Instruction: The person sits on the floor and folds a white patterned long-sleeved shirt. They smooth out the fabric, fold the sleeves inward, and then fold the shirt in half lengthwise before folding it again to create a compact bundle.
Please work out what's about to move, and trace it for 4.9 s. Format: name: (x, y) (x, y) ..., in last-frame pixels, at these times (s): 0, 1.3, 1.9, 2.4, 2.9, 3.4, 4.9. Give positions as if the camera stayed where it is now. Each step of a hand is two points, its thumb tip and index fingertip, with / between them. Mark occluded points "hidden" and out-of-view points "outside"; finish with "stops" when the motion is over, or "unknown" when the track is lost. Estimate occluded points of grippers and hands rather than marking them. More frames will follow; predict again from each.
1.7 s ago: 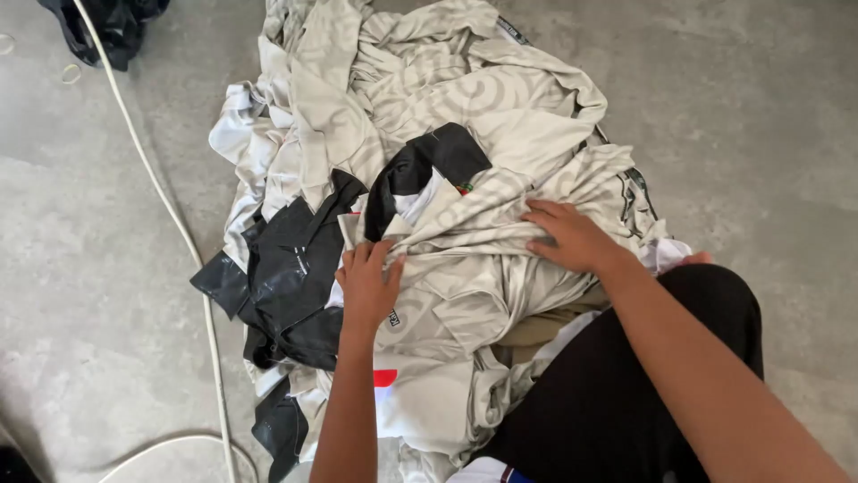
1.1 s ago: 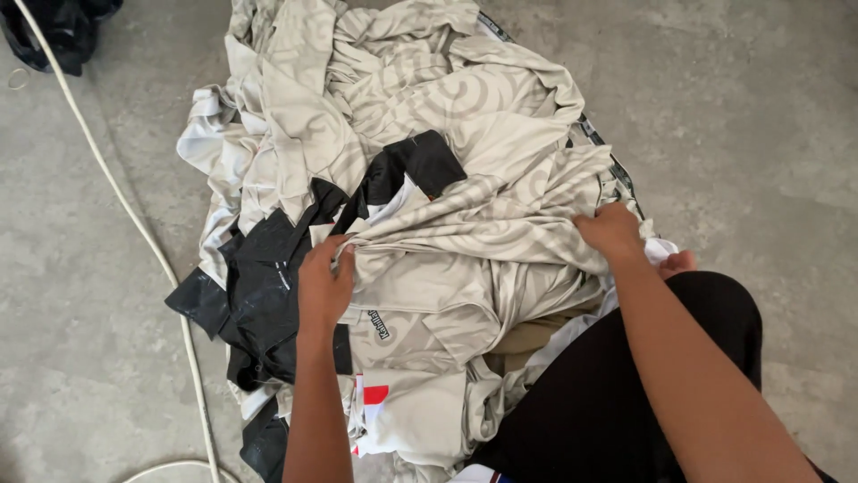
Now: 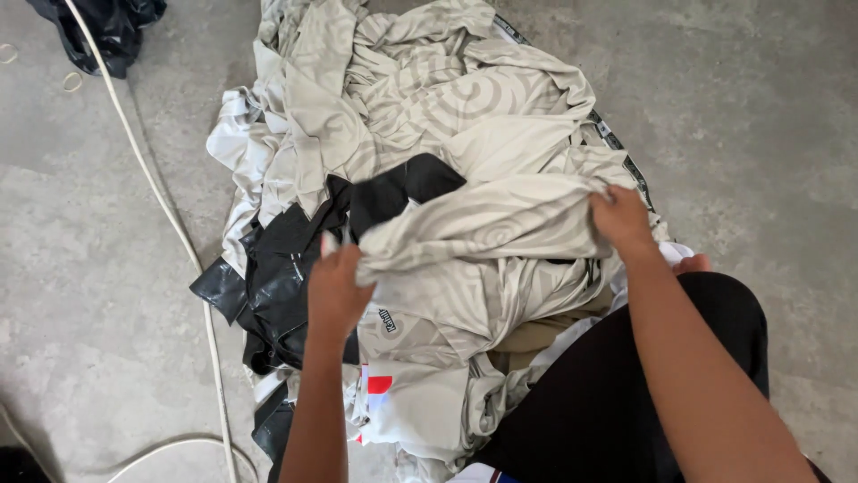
white swirl-patterned shirt with black collar: (483, 225) (484, 234) (548, 228) (546, 217) (685, 198) (857, 307) outside
left hand: (372, 283)/(362, 258) (360, 254)/(359, 259) (469, 314)/(464, 272) (455, 267)/(461, 225) (586, 205)/(612, 173) (768, 252)/(797, 245) outside
right hand: (584, 200)/(594, 193) (585, 191)/(585, 178) (653, 150)/(641, 120) (614, 173)/(616, 154) (791, 199)/(771, 176) outside outside

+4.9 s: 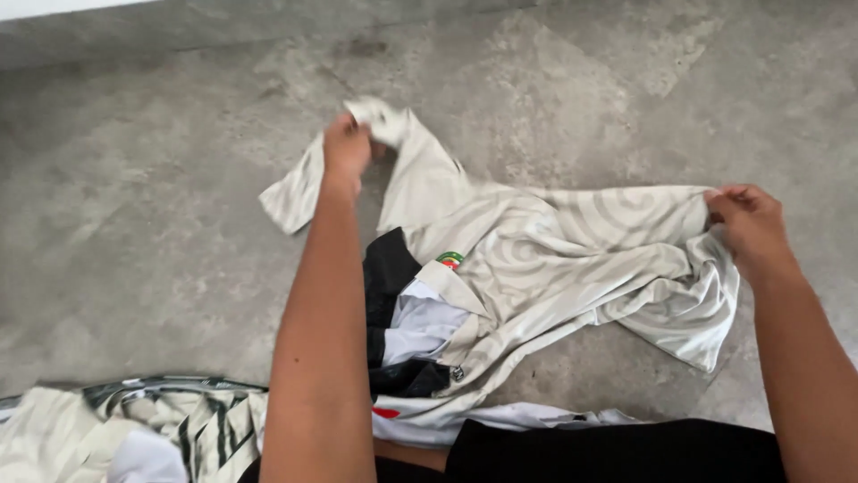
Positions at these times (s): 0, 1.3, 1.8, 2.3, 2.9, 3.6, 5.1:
white swirl-patterned shirt with black collar: (536, 262) (541, 244) (552, 237) (546, 233) (519, 237) (518, 248) (521, 291)
left hand: (366, 130)/(373, 126) (457, 185)/(426, 153) (485, 167)/(462, 150) (482, 244)/(452, 200) (441, 297)/(432, 263) (379, 359)/(377, 341) (361, 350)/(358, 350)
right hand: (707, 194)/(716, 196) (692, 210)/(695, 194) (686, 197)/(686, 187) (728, 233)/(715, 251) (685, 279)/(691, 274) (684, 325)/(723, 314) (695, 312)/(702, 299)

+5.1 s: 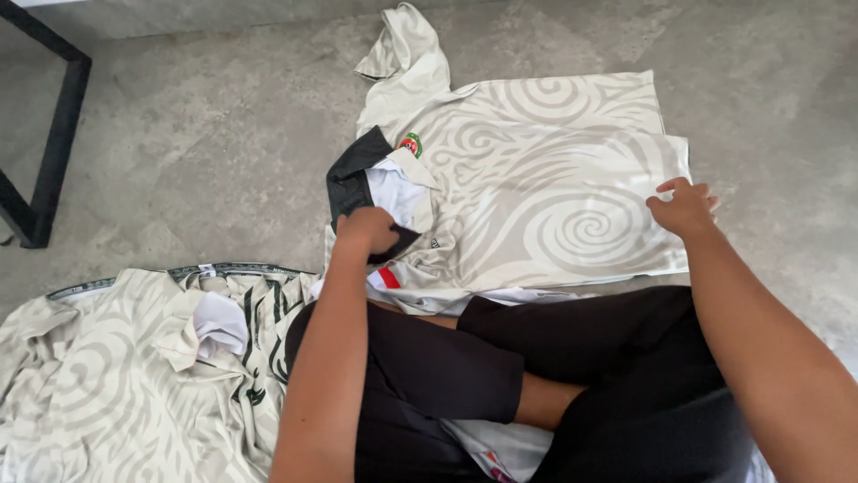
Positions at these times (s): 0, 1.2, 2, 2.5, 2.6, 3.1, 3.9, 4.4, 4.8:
white swirl-patterned shirt with black collar: (516, 188) (518, 182) (507, 183) (496, 185) stops
left hand: (391, 234)/(387, 240) (336, 201)/(336, 201) (356, 192)/(354, 186) (335, 207)/(336, 230) (336, 204)/(334, 224) (311, 209)/(308, 208) (307, 198)/(298, 202) (348, 192)/(348, 196) (357, 192)/(347, 171)
right hand: (654, 202)/(660, 195) (606, 207)/(619, 193) (377, 279)/(380, 244) (358, 213)/(364, 194) (352, 211)/(347, 176) (375, 234)/(374, 228) (407, 179)/(414, 161) (400, 182)/(402, 170) (402, 181)/(398, 171)

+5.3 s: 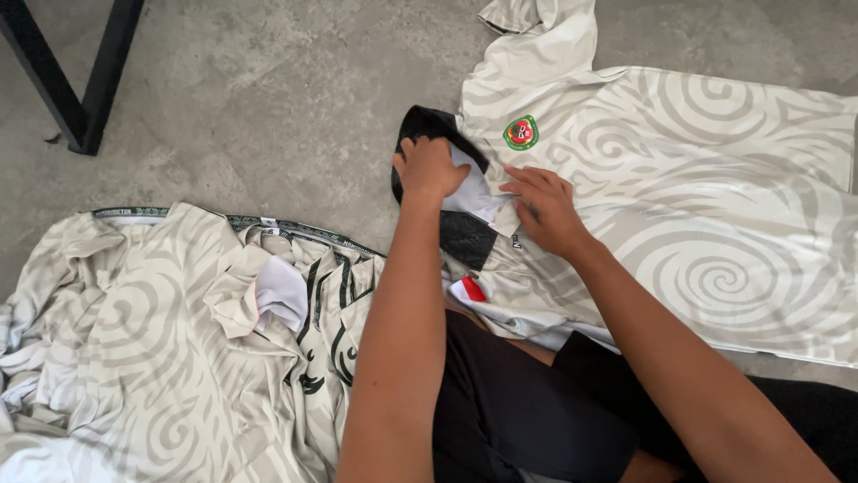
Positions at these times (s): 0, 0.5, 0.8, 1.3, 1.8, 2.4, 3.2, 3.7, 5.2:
left hand: (469, 168)/(448, 160) (496, 169)/(460, 166) (484, 151)/(478, 152) (482, 151)/(481, 154) (483, 147)/(484, 149) (471, 184)/(445, 174) (466, 176)/(448, 173) (475, 224)/(456, 195) (438, 144)/(438, 130)
right hand: (516, 204)/(502, 191) (539, 221)/(527, 204) (515, 240)/(517, 233) (509, 238)/(506, 223) (489, 215)/(483, 190) (502, 218)/(497, 184) (495, 220)/(490, 188) (493, 220)/(488, 187) (445, 168)/(445, 163)

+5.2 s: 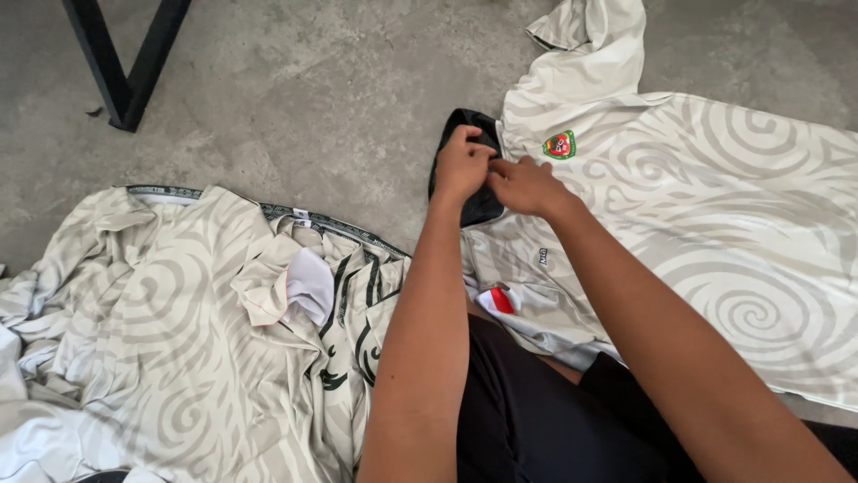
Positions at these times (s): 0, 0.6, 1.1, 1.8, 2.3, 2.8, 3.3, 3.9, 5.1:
left hand: (481, 150)/(481, 135) (502, 157)/(482, 135) (463, 177)/(462, 181) (472, 138)/(475, 102) (471, 140)/(470, 145) (478, 160)/(468, 150) (469, 142)/(467, 158) (461, 133)/(445, 157) (460, 133)/(466, 133)
right hand: (486, 173)/(483, 169) (491, 160)/(493, 159) (512, 150)/(511, 150) (507, 161)/(500, 169) (506, 175)/(498, 190) (512, 180)/(506, 195) (511, 178)/(505, 192) (510, 192)/(507, 186) (515, 194)/(518, 194)

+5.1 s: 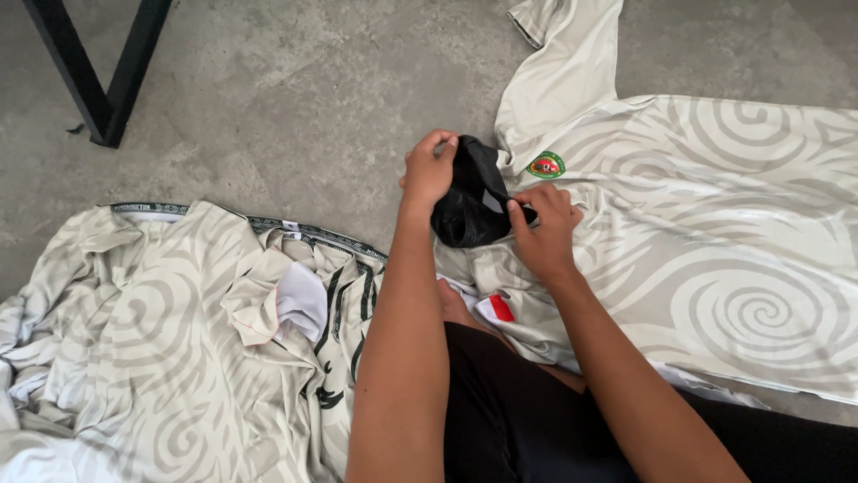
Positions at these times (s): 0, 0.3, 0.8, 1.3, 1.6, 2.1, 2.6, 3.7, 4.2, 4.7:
white swirl-patterned shirt with black collar: (668, 233) (669, 233) (666, 232) (667, 232) (667, 234) (667, 231) (667, 226) (666, 230) (667, 232) (658, 218)
left hand: (450, 140)/(457, 140) (433, 145)/(442, 167) (461, 164)/(465, 156) (432, 149)/(427, 144) (452, 152)/(460, 163) (457, 155)/(456, 159) (472, 163)/(475, 174) (442, 173)/(428, 171) (429, 169)/(419, 169) (438, 178)/(435, 172)
right hand: (510, 202)/(514, 202) (525, 202)/(528, 204) (507, 191)/(504, 187) (494, 182)/(496, 178) (473, 197)/(475, 190) (487, 167)/(480, 136) (508, 149)/(481, 127) (483, 198)/(478, 176) (477, 176)/(487, 178) (455, 136)/(464, 134)

